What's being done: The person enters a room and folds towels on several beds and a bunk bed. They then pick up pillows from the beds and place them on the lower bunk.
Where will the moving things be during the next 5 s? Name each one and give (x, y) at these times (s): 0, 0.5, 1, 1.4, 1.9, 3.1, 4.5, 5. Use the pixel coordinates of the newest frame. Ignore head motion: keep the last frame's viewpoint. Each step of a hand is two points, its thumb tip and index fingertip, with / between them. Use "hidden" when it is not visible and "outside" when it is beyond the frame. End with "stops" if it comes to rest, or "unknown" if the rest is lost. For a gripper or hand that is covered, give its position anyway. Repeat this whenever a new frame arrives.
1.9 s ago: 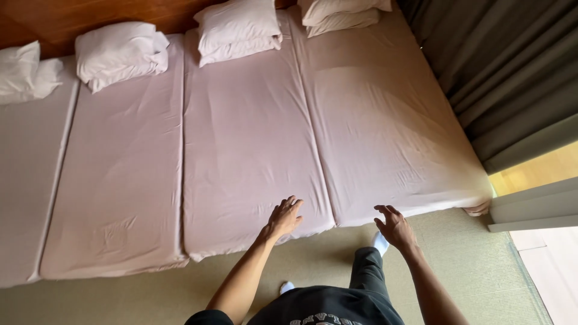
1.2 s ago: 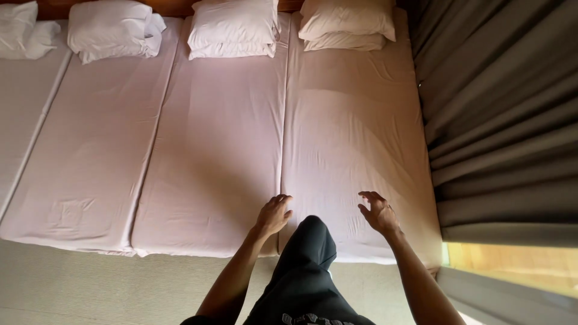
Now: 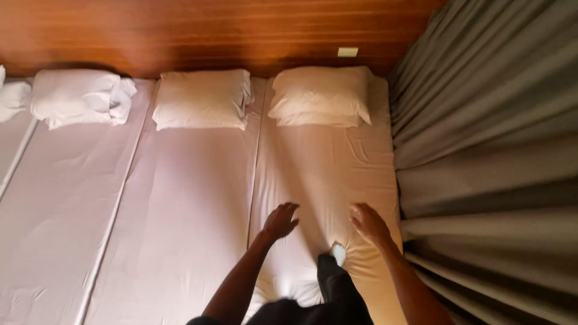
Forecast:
pale pink pillow: (321, 92) (321, 92) (321, 92) (321, 92) (321, 92) (285, 103) outside outside
left hand: (299, 220)/(298, 205) (312, 192)/(309, 177) (310, 142)/(306, 132) (311, 108)/(307, 100) (309, 101)/(302, 95) (284, 109)/(266, 119) outside outside
right hand: (351, 217)/(352, 204) (359, 175)/(357, 165) (349, 128)/(347, 120) (332, 88)/(330, 81) (323, 84)/(321, 76) (292, 87)/(296, 85) outside outside

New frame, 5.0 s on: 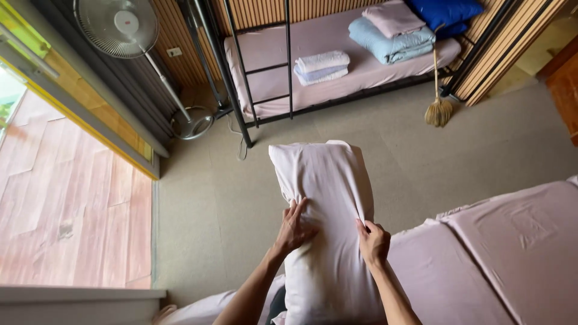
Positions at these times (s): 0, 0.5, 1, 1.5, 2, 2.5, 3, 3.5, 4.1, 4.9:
pale pink pillow: (327, 230) (348, 138) (361, 87) (383, 44) (386, 25) (376, 25) (373, 20) (374, 17) hidden hidden
left hand: (318, 230)/(304, 195) (339, 140)/(333, 118) (357, 87)/(350, 67) (375, 49)/(367, 34) (375, 30)/(367, 16) (355, 16)/(354, 13) (356, 21)/(351, 14) (407, 30)/(405, 21) (443, 126)/(460, 129) (358, 238)/(362, 252)
right hand: (358, 218)/(362, 223) (373, 134)/(374, 142) (387, 78)/(388, 82) (403, 33)/(403, 36) (398, 13)/(400, 18) (380, 5)/(380, 6) (390, 14)/(393, 11) (426, 42)/(434, 38) (436, 145)/(447, 155) (327, 248)/(327, 259)

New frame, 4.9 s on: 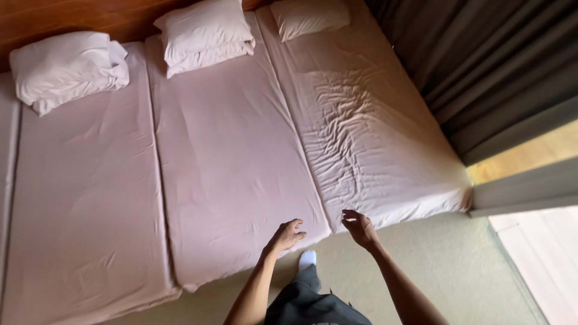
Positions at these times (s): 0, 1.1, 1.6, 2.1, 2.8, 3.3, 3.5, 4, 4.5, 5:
pale pink pillow: (311, 16) (311, 16) (311, 16) (311, 16) (310, 13) outside outside outside (300, 14) (305, 141)
left hand: (306, 233)/(301, 221) (346, 68)/(340, 66) (323, 15)/(315, 10) outside (295, 13)/(283, 10) (295, 10)/(292, 2) outside (296, 10)/(287, 10) (312, 48)/(303, 54) (341, 168)/(337, 180)
right hand: (344, 219)/(343, 209) (379, 54)/(376, 51) outside outside (326, 3)/outside outside outside outside outside (263, 131)/(256, 139)

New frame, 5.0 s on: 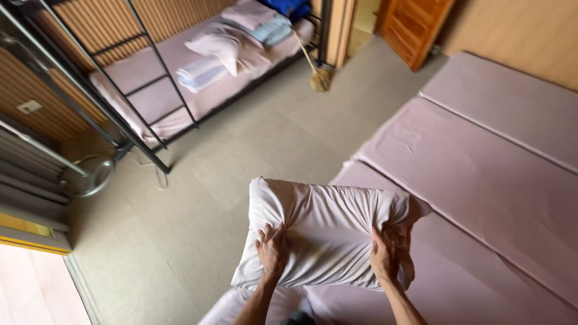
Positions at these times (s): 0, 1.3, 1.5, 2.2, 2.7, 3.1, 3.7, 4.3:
pale pink pillow: (329, 235) (245, 90) (234, 78) (241, 48) (238, 42) stops
left hand: (284, 233)/(283, 223) (210, 79)/(208, 75) (201, 63)/(200, 60) (206, 18)/(202, 17) (241, 31)/(238, 25) (283, 54)/(288, 49) (320, 152)/(335, 154) (369, 205)/(384, 211)
right hand: (375, 241)/(374, 227) (267, 67)/(264, 63) (255, 53)/(253, 47) (244, 16)/(247, 15) (258, 23)/(268, 22) (295, 68)/(307, 69) (292, 171)/(297, 184) (349, 227)/(358, 244)

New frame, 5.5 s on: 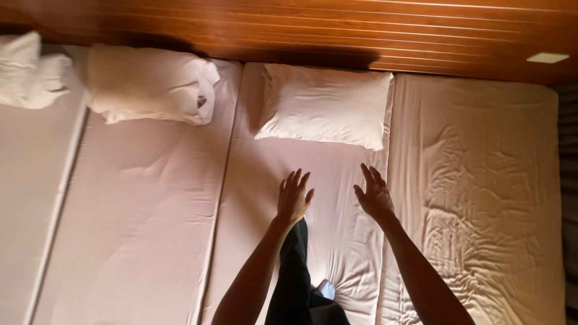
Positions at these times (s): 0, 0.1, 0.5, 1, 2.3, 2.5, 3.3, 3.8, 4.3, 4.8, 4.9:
pale pink pillow: (325, 106) (325, 106) (325, 106) (330, 103) outside outside outside outside outside outside outside
left hand: (314, 189)/(307, 172) (315, 163)/(310, 148) (313, 118)/(310, 96) (310, 120)/(314, 110) outside outside outside outside outside outside outside
right hand: (355, 185)/(364, 162) (349, 162)/(358, 140) (339, 125)/(345, 98) (344, 117)/(343, 111) outside outside outside outside outside outside outside

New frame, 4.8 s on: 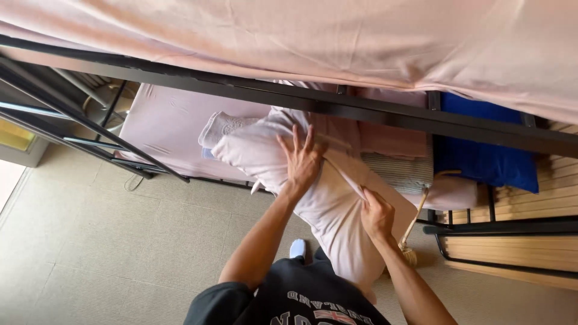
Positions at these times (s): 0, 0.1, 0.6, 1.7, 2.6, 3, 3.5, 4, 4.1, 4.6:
pale pink pillow: (321, 194) (324, 184) (312, 155) hidden hidden hidden hidden hidden hidden hidden
left hand: (321, 154)/(328, 145) (325, 138)/(328, 123) (312, 143)/(304, 122) outside outside outside outside outside outside outside
right hand: (366, 197)/(365, 189) (365, 183)/(365, 176) (334, 134)/(336, 127) outside outside outside outside outside outside outside

